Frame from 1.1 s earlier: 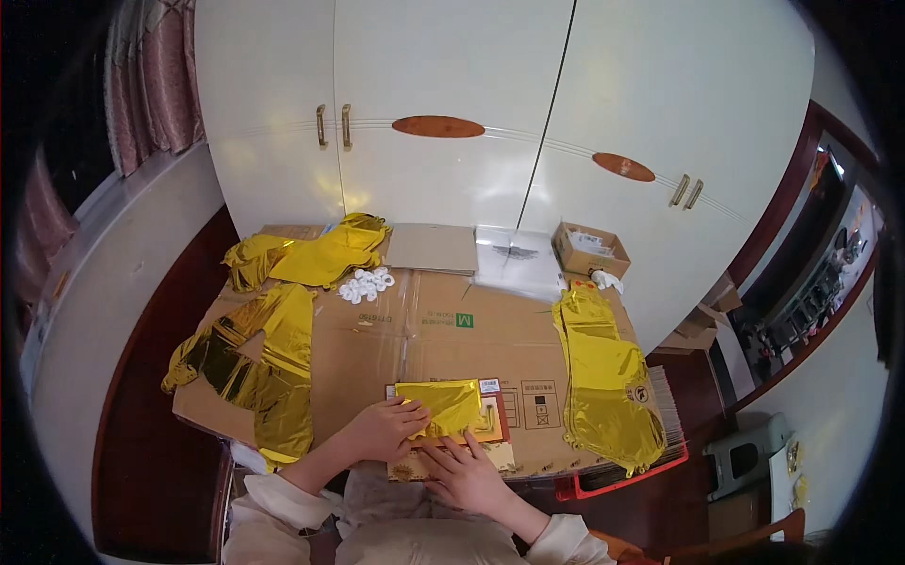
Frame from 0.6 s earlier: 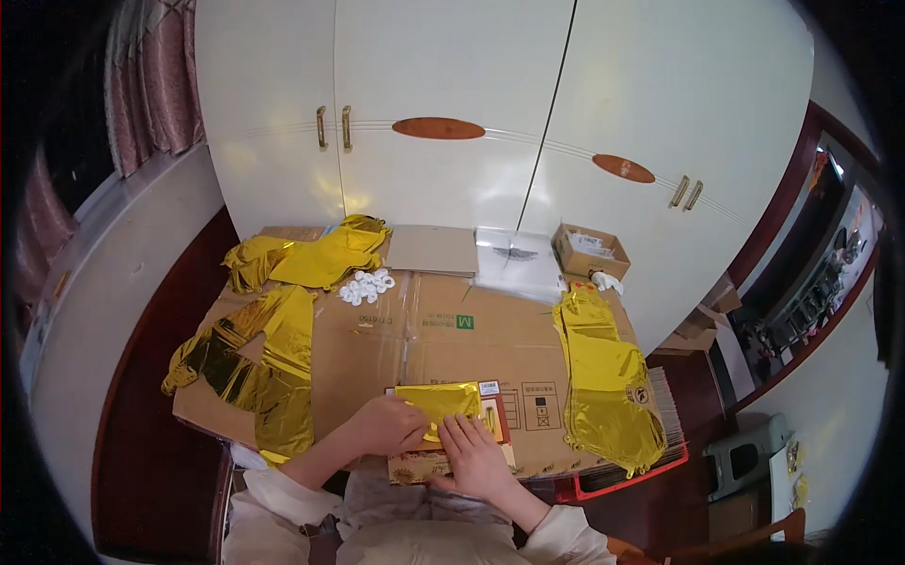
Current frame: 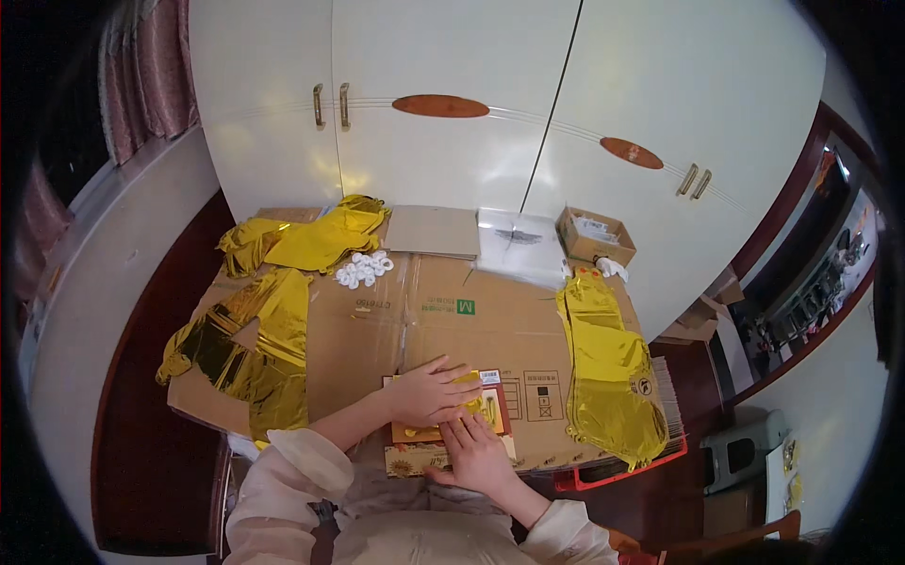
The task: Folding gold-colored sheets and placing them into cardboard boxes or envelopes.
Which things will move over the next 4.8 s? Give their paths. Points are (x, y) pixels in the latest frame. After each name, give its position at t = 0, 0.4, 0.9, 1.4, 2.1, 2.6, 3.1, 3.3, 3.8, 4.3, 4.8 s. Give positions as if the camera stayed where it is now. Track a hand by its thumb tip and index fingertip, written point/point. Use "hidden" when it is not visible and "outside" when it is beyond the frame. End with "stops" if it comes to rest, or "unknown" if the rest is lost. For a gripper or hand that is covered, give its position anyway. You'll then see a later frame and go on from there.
folded gold foil sheet: (436, 400) (436, 401) (436, 400) (434, 404) (435, 408) (436, 407) (437, 402) (438, 399) (442, 411) (443, 439) (449, 450)
printed FALL packaging card: (455, 424) (455, 424) (455, 424) (455, 424) (455, 424) (455, 424) (450, 424) (472, 437) (581, 406) (563, 401) (563, 401)
left hand: (457, 414)/(478, 391) (455, 421)/(477, 403) (451, 426)/(466, 409) (452, 433)/(469, 411) (413, 428)/(410, 383) (452, 414)/(470, 385) (453, 421)/(475, 404) (455, 419)/(477, 402) (454, 428)/(478, 406) (456, 464)/(478, 423) (408, 479)/(437, 435)
right hand: (427, 466)/(446, 420) (431, 468)/(452, 423) (443, 427)/(460, 373) (444, 423)/(464, 371) (455, 427)/(469, 378) (453, 427)/(470, 379) (466, 475)/(458, 460) (492, 479)/(487, 469) (604, 442)/(602, 434) (478, 482)/(472, 452) (484, 472)/(478, 457)

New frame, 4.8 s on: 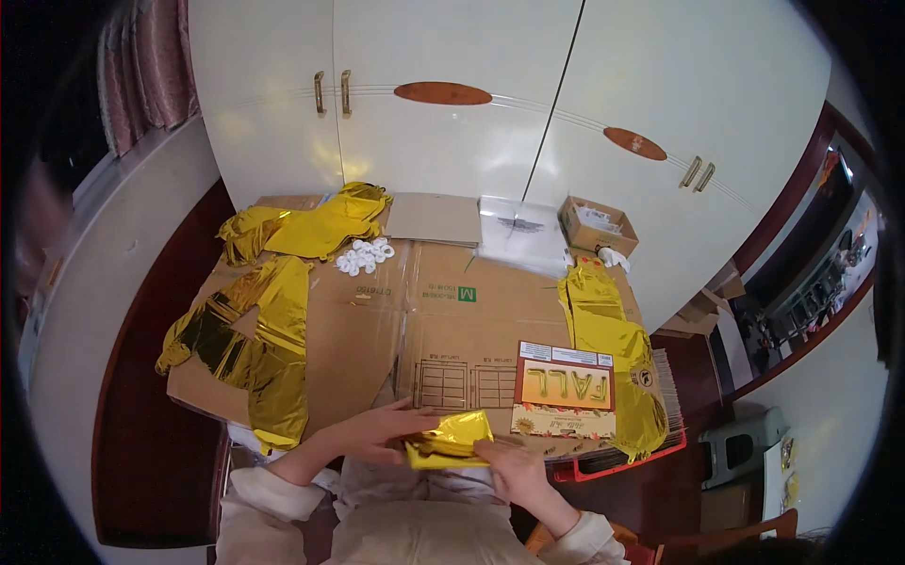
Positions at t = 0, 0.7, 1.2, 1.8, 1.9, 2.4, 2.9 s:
folded gold foil sheet: (450, 439) (437, 411) (394, 385) (428, 412) (439, 411) (471, 414) (477, 408)
printed FALL packaging card: (564, 391) (564, 391) (529, 431) (495, 423) (492, 412) (479, 405) (477, 403)
left hand: (408, 468)/(438, 424) (413, 399)/(425, 393) (366, 372)/(377, 366) (427, 400)/(443, 397) (441, 401)/(456, 401) (476, 397)/(481, 400) (452, 376)/(453, 372)
right hand: (485, 462)/(478, 446) (490, 460)/(503, 422) (537, 470)/(530, 449) (497, 390)/(492, 375) (492, 374)/(490, 356) (499, 387)/(506, 389) (513, 405)/(531, 377)

